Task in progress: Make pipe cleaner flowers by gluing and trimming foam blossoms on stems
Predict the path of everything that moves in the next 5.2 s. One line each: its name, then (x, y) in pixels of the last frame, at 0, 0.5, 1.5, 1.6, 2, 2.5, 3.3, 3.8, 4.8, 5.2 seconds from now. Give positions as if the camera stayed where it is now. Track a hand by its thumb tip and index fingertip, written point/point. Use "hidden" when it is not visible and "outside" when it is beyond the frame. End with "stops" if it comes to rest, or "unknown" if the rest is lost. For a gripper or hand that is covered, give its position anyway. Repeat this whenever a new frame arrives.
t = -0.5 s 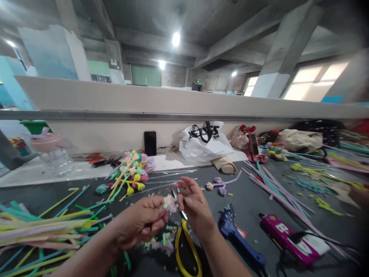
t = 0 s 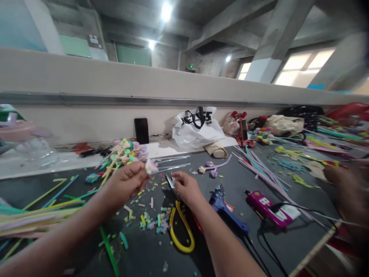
pastel flower on pink pipe cleaner stem: (151, 167) (149, 199) (126, 175) (124, 174) (132, 176) (126, 181) (134, 183) (134, 179) (129, 177) (127, 177)
scissors with yellow and red handles: (178, 205) (166, 204) (139, 178) (133, 172) (143, 173) (152, 181) (150, 182) (144, 180) (151, 184) (156, 184)
left hand: (149, 173)/(142, 186) (139, 205)/(144, 208) (124, 178)/(123, 189) (122, 178)/(120, 189) (126, 182)/(124, 191) (122, 191)/(121, 197) (132, 187)/(129, 197) (131, 182)/(124, 196) (135, 191)/(127, 199) (122, 181)/(119, 193)
right hand: (175, 183)/(170, 178) (183, 216)/(180, 200) unknown

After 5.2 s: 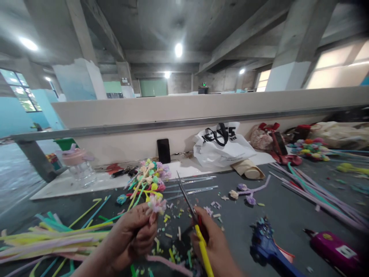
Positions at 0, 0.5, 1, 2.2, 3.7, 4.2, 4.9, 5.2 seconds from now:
pastel flower on pink pipe cleaner stem: (157, 205) (162, 204) (164, 204) (165, 222) (155, 197) (169, 212) (179, 234) (179, 236)
scissors with yellow and red handles: (196, 223) (195, 226) (195, 227) (192, 230) (205, 219) (204, 225) stops
left hand: (153, 210)/(150, 222) (159, 211)/(156, 220) (163, 207)/(161, 219) (154, 223)/(163, 227) (151, 205)/(149, 215) (170, 216)/(167, 229) (175, 242)/(169, 256) (176, 248)/(178, 249)
right hand: (195, 234)/(189, 210) (192, 240)/(184, 219) (192, 234)/(186, 213) (196, 247)/(184, 217) (211, 232)/(204, 209) (212, 243)/(202, 214) (183, 244)/(177, 222) (182, 238)/(178, 227)

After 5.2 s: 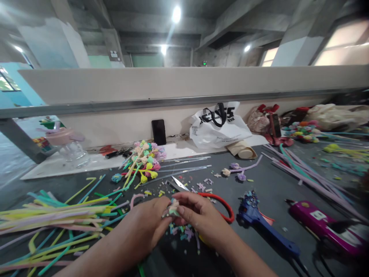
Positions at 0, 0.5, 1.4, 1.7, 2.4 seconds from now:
pastel flower on pink pipe cleaner stem: (173, 208) (175, 212) (179, 223) (176, 219) (165, 196)
left hand: (170, 218)/(172, 218) (171, 218)/(168, 225) (173, 221)/(173, 228) (175, 216)/(169, 228) (164, 194)/(168, 209)
right hand: (176, 209)/(172, 200) (175, 205)/(174, 205) (175, 209)/(176, 211) (175, 206)/(175, 210) (257, 217)/(254, 201)

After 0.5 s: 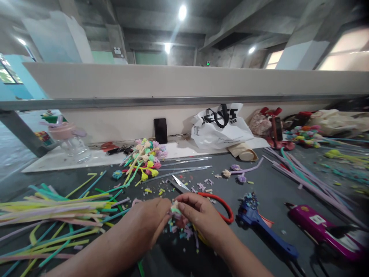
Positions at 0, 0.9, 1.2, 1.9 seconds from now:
pastel flower on pink pipe cleaner stem: (176, 210) (180, 221) (177, 217) (167, 194)
left hand: (173, 216)/(169, 223) (175, 219)/(174, 226) (176, 215)/(169, 226) (165, 192)/(169, 208)
right hand: (176, 204)/(175, 204) (176, 207)/(177, 209) (177, 205)/(177, 209) (257, 219)/(255, 203)

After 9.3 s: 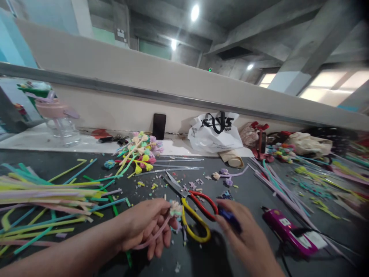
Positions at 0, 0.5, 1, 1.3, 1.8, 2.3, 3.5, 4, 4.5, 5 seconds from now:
pastel flower on pink pipe cleaner stem: (175, 210) (176, 221) (175, 225) (175, 221) (175, 223) (178, 214) (181, 204) (198, 212) (192, 210) (170, 189)
left hand: (171, 205)/(177, 229) (174, 220)/(175, 243) (174, 234)/(166, 256) (173, 244)/(171, 254) (170, 240)/(173, 249) (172, 219)/(178, 233) (175, 243)/(189, 204) (157, 174)/(151, 183) (173, 204)/(167, 212) (173, 202)/(173, 198)
right hand: (220, 216)/(217, 204) (183, 223)/(181, 222) (186, 225)/(179, 229) (187, 226)/(180, 234) (184, 229)/(176, 228) (194, 231)/(193, 208) (175, 223)/(172, 229) (194, 229)/(189, 243) (189, 224)/(190, 231) (173, 201)/(176, 212)

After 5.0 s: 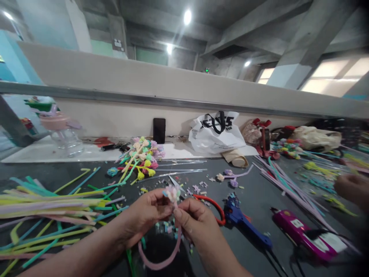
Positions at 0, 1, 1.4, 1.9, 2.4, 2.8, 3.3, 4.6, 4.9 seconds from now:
pastel flower on pink pipe cleaner stem: (171, 195) (187, 189) (187, 188) (183, 184) (188, 190) (188, 193) (181, 200) (172, 185) (176, 196)
left hand: (174, 209)/(175, 205) (181, 210)/(175, 215) (189, 222)/(180, 226) (182, 212)/(174, 222) (185, 221)/(177, 227) (181, 216)/(178, 218) (171, 210)/(177, 198) (171, 200)/(161, 211) (164, 207)/(164, 214)
right hand: (174, 208)/(179, 219) (182, 199)/(185, 209) (182, 199)/(187, 208) (191, 191)/(186, 198) (189, 193)/(184, 190) (191, 198)/(186, 194) (181, 206)/(180, 204) (199, 186)/(200, 198) (198, 188)/(200, 203)

